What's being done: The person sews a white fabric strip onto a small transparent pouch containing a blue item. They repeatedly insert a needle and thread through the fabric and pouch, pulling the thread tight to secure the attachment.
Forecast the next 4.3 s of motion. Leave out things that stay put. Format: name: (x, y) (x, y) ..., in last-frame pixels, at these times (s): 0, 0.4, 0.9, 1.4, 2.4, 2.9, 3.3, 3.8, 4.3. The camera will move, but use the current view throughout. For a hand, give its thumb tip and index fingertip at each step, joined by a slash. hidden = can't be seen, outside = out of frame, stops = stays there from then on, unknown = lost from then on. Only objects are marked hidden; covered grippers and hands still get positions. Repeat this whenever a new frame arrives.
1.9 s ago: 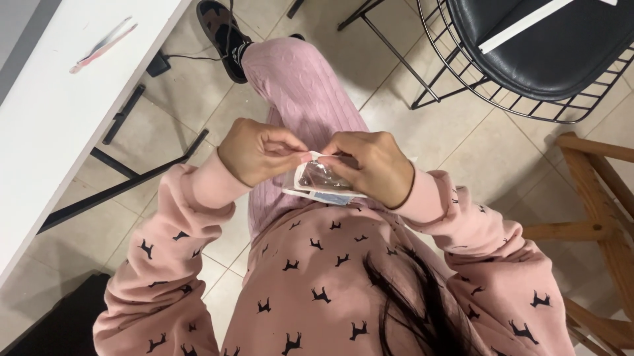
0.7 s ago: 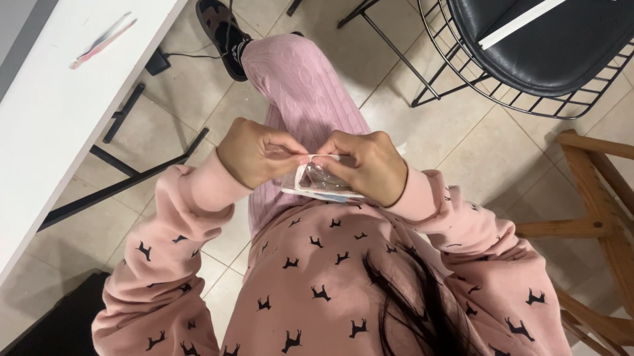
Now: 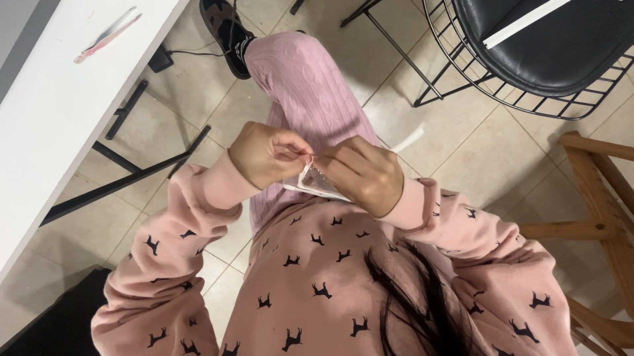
transparent pouch with white trim: (315, 182) (311, 181) (325, 184) (313, 173) (333, 178) (325, 182) (321, 187) (323, 184) (347, 185)
white fabric strip: (404, 142) (319, 158) (319, 160) (317, 157) (361, 169) (384, 176) (383, 181) (380, 167) (348, 167)
left hand: (305, 163)/(309, 155) (308, 162)/(310, 152) (309, 162)/(308, 155) (305, 153)/(303, 149) (301, 156)/(304, 151) (317, 163)/(318, 166) (320, 166)/(317, 172) (327, 167)/(316, 171) (334, 168)/(325, 170)
right hand: (321, 161)/(321, 164) (317, 170)/(318, 170) (323, 167)/(327, 163) (318, 191)/(322, 194) (345, 204)/(339, 199) (329, 197)/(328, 196) (330, 201)/(326, 199) (329, 195)/(326, 194) (369, 162)/(359, 162)

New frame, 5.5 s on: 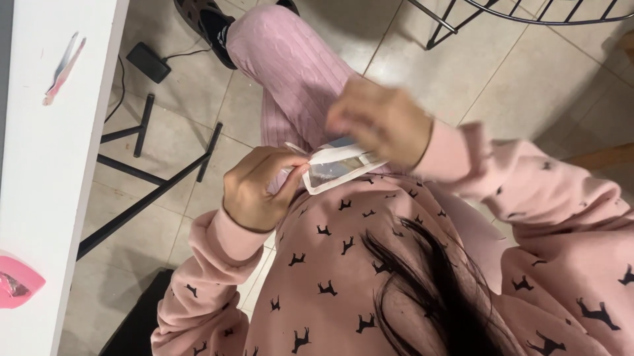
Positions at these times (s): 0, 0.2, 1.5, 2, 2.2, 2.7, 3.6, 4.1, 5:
transparent pouch with white trim: (335, 171) (327, 176) (326, 171) (324, 171) (325, 171) (326, 170) (328, 180) (325, 174) (315, 163)
white fabric strip: (339, 153) (319, 160) (330, 156) (329, 157) (329, 156) (329, 155) (332, 167) (328, 158) (343, 135)
left hand: (306, 158)/(306, 161) (304, 160)/(304, 160) (299, 161)/(303, 156) (300, 157)/(305, 154) (300, 158)/(304, 154) (298, 158)/(304, 154) (304, 163)/(309, 161) (299, 157)/(302, 153) (279, 154)/(279, 149)
right hand: (336, 124)/(327, 122) (323, 162)/(327, 156) (321, 146)/(323, 147) (321, 149)/(319, 152) (322, 148)/(320, 150) (325, 147)/(322, 147) (318, 152)/(315, 154) (314, 142)/(317, 140) (446, 242)/(490, 264)

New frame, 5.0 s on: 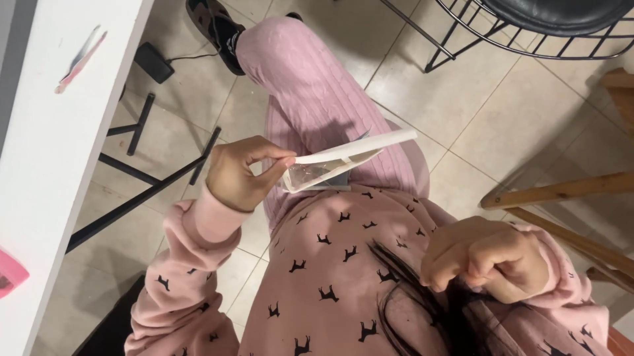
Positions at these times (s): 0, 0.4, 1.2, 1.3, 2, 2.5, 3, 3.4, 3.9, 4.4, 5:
transparent pouch with white trim: (325, 172) (316, 177) (305, 179) (302, 179) (298, 176) (312, 167) (305, 176) (306, 176) (309, 182) (339, 205) (332, 182)
white fabric strip: (355, 147) (318, 157) (382, 129) (379, 127) (352, 120) (339, 126) (342, 124) (343, 123) (346, 117) (376, 185) (374, 157)
left hand: (290, 161)/(291, 155) (293, 165)/(296, 161) (299, 164)/(297, 159) (294, 165)/(294, 160) (285, 165)/(288, 158) (288, 161)/(291, 153) (293, 164)/(294, 160) (293, 163)/(295, 161) (302, 167)/(304, 168) (315, 192)/(321, 191) (306, 164)/(309, 163)
right hand: (453, 258)/(495, 281) (324, 161)/(323, 147) (305, 162)/(315, 157) (304, 164)/(312, 158) (330, 156)/(298, 152) (342, 178)/(323, 184) (318, 166)/(322, 173) (320, 171)/(323, 170) (315, 176)/(316, 165) (321, 153)/(315, 160) (331, 134)/(326, 134)

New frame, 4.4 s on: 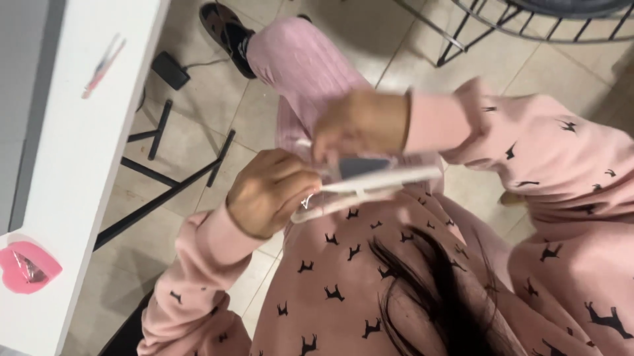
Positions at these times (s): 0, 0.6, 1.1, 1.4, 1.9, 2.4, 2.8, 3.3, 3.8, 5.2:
transparent pouch with white trim: (342, 201) (334, 178) (334, 177) (334, 174) (337, 170) (326, 160) (315, 155) (310, 155) (305, 162) (323, 149)
white fabric strip: (378, 179) (374, 151) (374, 149) (372, 142) (373, 139) (331, 139) (337, 126) (313, 133) (317, 134) (331, 134)
left hand: (317, 188)/(324, 188) (308, 161)/(311, 160) (310, 161)/(313, 163) (311, 161)/(311, 161) (314, 166)/(316, 154) (302, 153)/(305, 142) (316, 140)/(321, 127) (314, 141)/(315, 128) (313, 138)/(312, 127) (315, 144)/(316, 137)
right hand: (321, 150)/(316, 157) (333, 131)/(329, 132) (339, 145)/(334, 144) (412, 47)/(409, 41) (416, 32)/(417, 34) (354, 143)/(348, 128) (346, 130)/(342, 116) (328, 125)/(342, 117) (312, 136)/(331, 131) (324, 123)/(327, 121)

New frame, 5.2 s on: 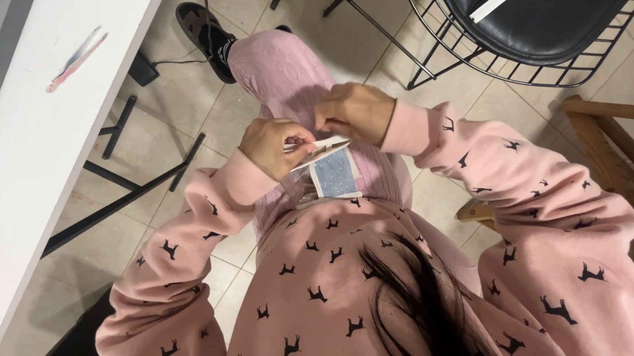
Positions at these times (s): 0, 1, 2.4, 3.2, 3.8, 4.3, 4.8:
transparent pouch with white trim: (317, 155) (323, 174) (327, 188) (327, 187) (310, 168) (313, 160) (324, 163)
white fabric strip: (327, 141) (333, 162) (337, 179) (357, 175) (339, 134) (337, 133) (342, 147)
left hand: (309, 150)/(311, 143) (313, 165)/(315, 164) (313, 178)/(318, 173) (319, 172)/(322, 172) (303, 152)/(303, 151) (294, 150)/(299, 149) (308, 157)/(312, 143)
right hand: (321, 131)/(324, 129) (324, 143)/(329, 146) (324, 166)/(327, 168) (318, 163)/(328, 162) (312, 229)/(338, 219) (384, 147)/(383, 144) (333, 154)/(337, 148)

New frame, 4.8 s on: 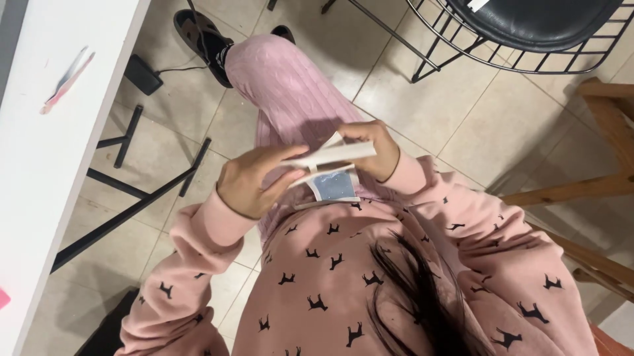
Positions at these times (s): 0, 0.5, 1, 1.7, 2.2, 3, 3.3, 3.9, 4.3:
transparent pouch with white trim: (317, 172) (314, 166) (318, 163) (317, 157) (312, 154) (307, 158) (300, 163) (322, 164) (322, 163)
white fabric strip: (335, 154) (336, 142) (343, 141) (331, 135) (327, 125) (307, 143) (329, 125) (338, 129) (336, 129)
thin sewing needle: hidden hidden hidden hidden (323, 167) (311, 140) (305, 161) (326, 159) (326, 160)
left hand: (299, 168)/(302, 154) (301, 154)/(308, 145) (311, 152)/(313, 149) (305, 150)/(303, 145) (301, 149)/(298, 142) (295, 150)/(294, 140) (302, 149)/(295, 139) (309, 153)/(309, 152) (309, 150)/(306, 152)
right hand: (326, 162)/(331, 154) (325, 156)/(331, 151) (328, 152)/(334, 142) (354, 143)/(363, 133) (334, 171)/(333, 167) (317, 136)/(331, 134) (314, 162)/(315, 156) (335, 155)/(332, 156) (339, 158)/(338, 163)

